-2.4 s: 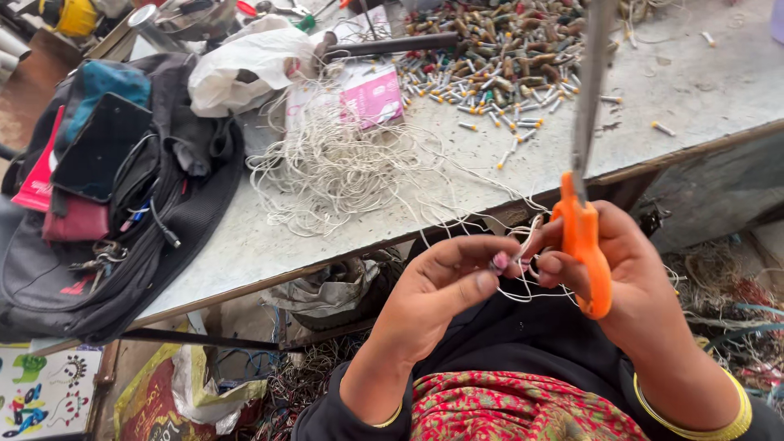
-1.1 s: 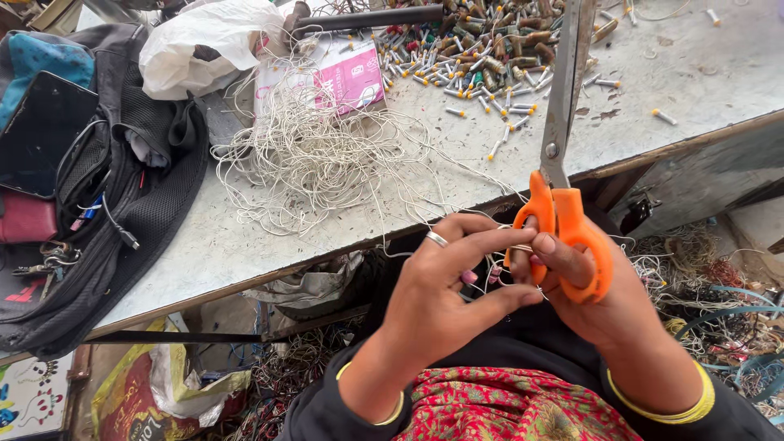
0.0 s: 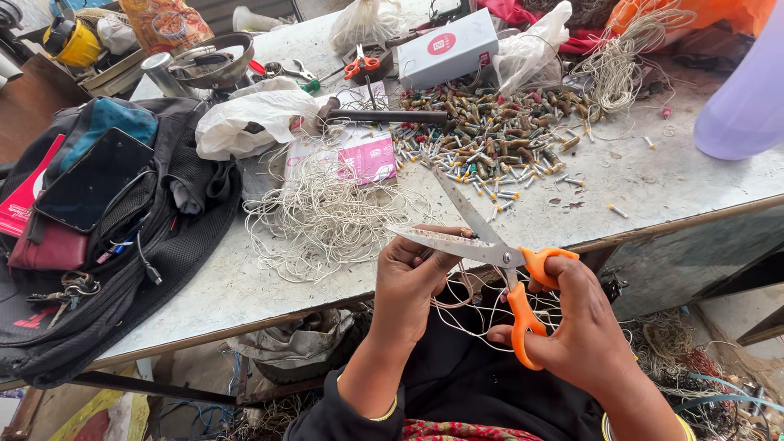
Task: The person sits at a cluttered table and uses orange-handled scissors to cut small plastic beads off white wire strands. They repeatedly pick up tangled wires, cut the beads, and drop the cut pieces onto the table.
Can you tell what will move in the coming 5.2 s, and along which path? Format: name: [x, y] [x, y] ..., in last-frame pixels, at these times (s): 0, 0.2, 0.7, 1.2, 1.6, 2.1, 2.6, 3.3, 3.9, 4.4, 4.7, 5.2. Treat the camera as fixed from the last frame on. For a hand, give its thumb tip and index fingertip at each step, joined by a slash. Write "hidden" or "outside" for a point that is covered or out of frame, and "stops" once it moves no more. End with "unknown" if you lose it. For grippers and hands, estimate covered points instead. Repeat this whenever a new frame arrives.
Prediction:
large orange-handled scissors: [506, 257] [507, 259] [501, 268] [499, 266] [512, 266] [517, 252] [489, 275] [506, 257] [521, 220] [565, 232] [527, 248] [538, 240]
white wire strands with pink beads: [472, 300] [474, 302] [474, 299] [475, 297] [481, 297] [485, 288] [474, 290] [485, 290] [500, 289] [501, 290] [496, 303] [510, 315]
left hand: [452, 250]/[458, 236] [462, 254]/[463, 240] [468, 243]/[470, 230] [472, 245]/[472, 235] [476, 246]/[478, 234] [468, 242]/[472, 236] [461, 238]/[463, 238] [473, 242]/[470, 236] [448, 212]/[445, 178] [462, 257]/[468, 222] [485, 268]/[492, 238] [505, 304]/[517, 282]
right hand: [494, 339]/[546, 268] [490, 343]/[541, 270] [483, 344]/[507, 301] [487, 347]/[497, 293] [489, 326]/[501, 307] [495, 318]/[537, 277] [507, 351]/[488, 318] [484, 330]/[521, 289] [513, 265]/[510, 262] [532, 291]/[535, 271] [503, 315]/[512, 284] [526, 305]/[526, 291]

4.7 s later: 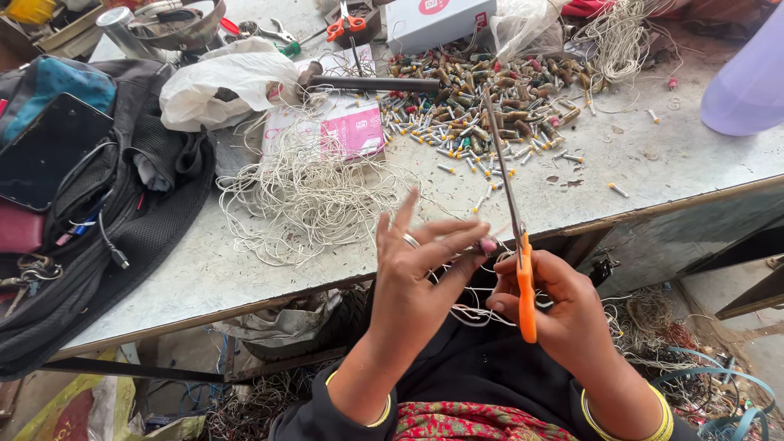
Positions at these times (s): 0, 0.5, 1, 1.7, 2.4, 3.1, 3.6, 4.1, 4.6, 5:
large orange-handled scissors: [521, 235] [534, 227] [507, 254] [482, 262] [470, 265] [470, 255] [452, 281] [448, 274] [463, 255] [463, 247]
white wire strands with pink beads: [488, 294] [501, 305] [481, 299] [469, 307] [455, 293] [454, 291] [431, 287] [431, 277] [445, 279] [450, 289]
left hand: [478, 259]/[487, 227] [497, 296]/[511, 273] [451, 268]/[452, 242] [425, 263]/[427, 238] [427, 255]/[429, 231] [426, 247]/[425, 223] [379, 223]/[385, 211] [364, 168]/[373, 157] [399, 126]/[404, 111] [423, 133]/[420, 121]
right hand: [494, 304]/[503, 272] [518, 295]/[519, 280] [494, 347]/[516, 280] [471, 343]/[511, 274] [449, 337]/[488, 298] [461, 311]/[492, 296] [488, 385]/[453, 331] [477, 347]/[450, 329] [505, 323]/[459, 316] [508, 290]/[462, 313]

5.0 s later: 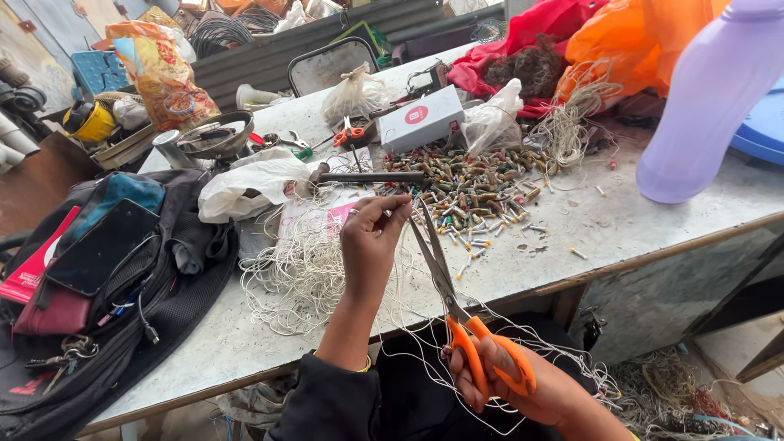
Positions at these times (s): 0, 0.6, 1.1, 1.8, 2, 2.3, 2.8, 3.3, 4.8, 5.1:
large orange-handled scissors: [450, 301] [465, 297] [465, 291] [466, 277] [463, 274] [479, 260] [552, 237] [590, 228] [600, 238] [574, 257]
white wire strands with pink beads: [439, 337] [448, 347] [451, 339] [462, 358] [460, 352] [462, 351] [481, 355] [524, 361] [507, 367] [497, 354]
short pinkish wire piece: hidden hidden hidden hidden hidden hidden [423, 274] [447, 229] hidden hidden
left hand: [409, 209]/[407, 200] [446, 255]/[445, 246] [446, 256]/[444, 247] [327, 221]/[297, 193] [419, 317]/[417, 308] [442, 320]/[440, 307] [408, 258]/[406, 256] [456, 235]/[457, 225] [477, 362]/[454, 350] [455, 328]/[457, 315]
right hand: [489, 336]/[455, 362] [507, 316]/[458, 351] [501, 320]/[462, 342] [490, 311]/[475, 329] [493, 305]/[478, 327] [518, 298]/[497, 322] [590, 294]/[554, 309] [631, 293]/[584, 305] [606, 306]/[595, 305] [600, 339]/[583, 305]

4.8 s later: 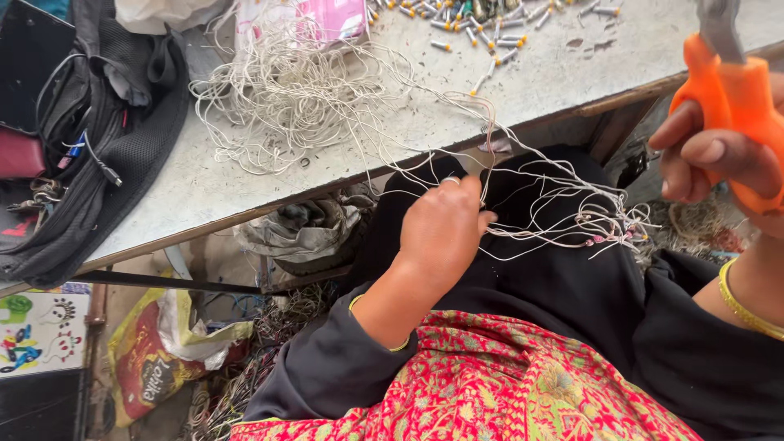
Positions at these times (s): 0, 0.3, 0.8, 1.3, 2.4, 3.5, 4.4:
large orange-handled scissors: [720, 25] [670, 59] [570, 137] [568, 134] [550, 149] [541, 180] [535, 172]
white wire strands with pink beads: [533, 220] [529, 211] [479, 224] [455, 220] [489, 228] [460, 229] [492, 217]
left hand: [494, 214]/[468, 202] [470, 177]/[475, 159] [394, 128]/[400, 113] [376, 137]/[371, 83] [500, 244]/[506, 176] [450, 183]/[467, 157] [458, 179]/[470, 162]
right hand: [693, 137]/[670, 138] [677, 184]/[659, 138] [567, 251]/[592, 159] [554, 238]/[598, 162] [537, 229]/[532, 203] [528, 263]/[568, 179] [518, 234]/[538, 225]

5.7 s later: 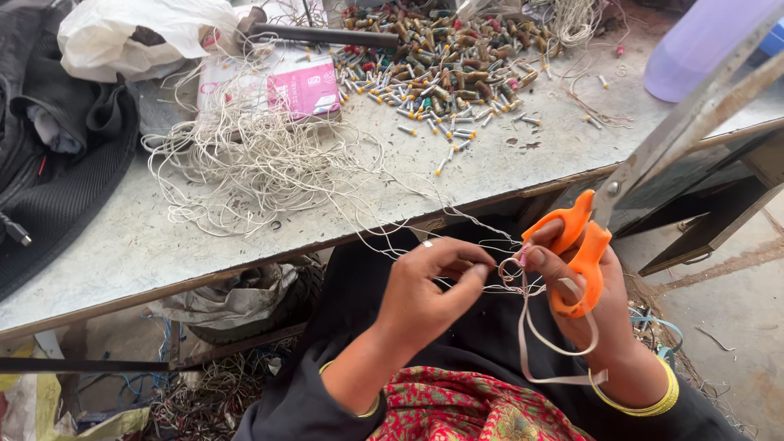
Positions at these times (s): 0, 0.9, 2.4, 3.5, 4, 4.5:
large orange-handled scissors: [611, 191] [627, 203] [583, 238] [493, 214] [483, 199] [484, 197]
white wire strands with pink beads: [517, 276] [485, 276] [498, 300] [453, 232] stops
left hand: [483, 269]/[494, 259] [442, 248]/[452, 231] [491, 292]/[499, 291] [439, 153]/[430, 148] [446, 174]/[446, 162] [438, 162]/[435, 153]
right hand: [531, 253]/[543, 235] [562, 272]/[561, 241] [521, 291]/[523, 276] [490, 301]/[492, 269] [480, 274]/[476, 250] [481, 260]/[480, 248]

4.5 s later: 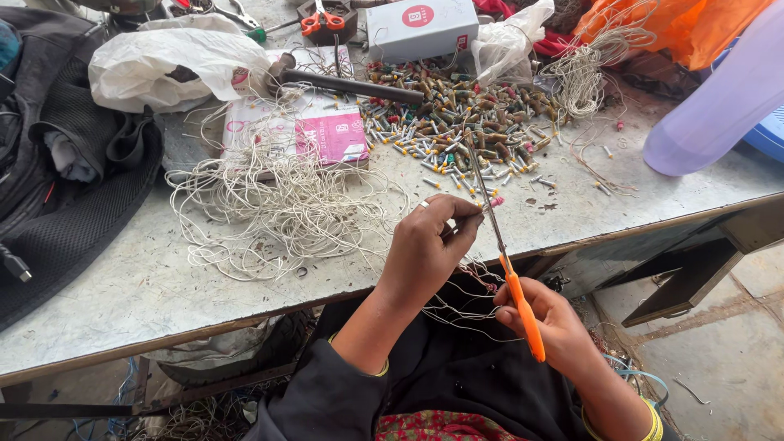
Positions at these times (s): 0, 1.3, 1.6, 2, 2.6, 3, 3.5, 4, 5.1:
large orange-handled scissors: [503, 251] [589, 237] [576, 245] [549, 243] [562, 260] [523, 292] [511, 313] [512, 319] [561, 299]
white wire strands with pink beads: [480, 282] [504, 312] [511, 334] [518, 337] [498, 329] [486, 327] [480, 325] [486, 329] [509, 342]
left hand: [477, 222]/[474, 213] [431, 273]/[442, 247] [510, 338]/[522, 300] [516, 361]/[528, 320] [492, 312]/[503, 301] [459, 298]/[473, 293] [460, 294]/[464, 287] [477, 311]/[479, 300] [509, 330]/[510, 328]
right hand: [500, 315]/[497, 301] [546, 307]/[546, 301] [550, 330]/[541, 317] [541, 320]/[535, 321] [519, 327]/[520, 294] [515, 372]/[537, 308] [512, 392]/[536, 316] [503, 385]/[530, 336] [523, 364]/[532, 331]

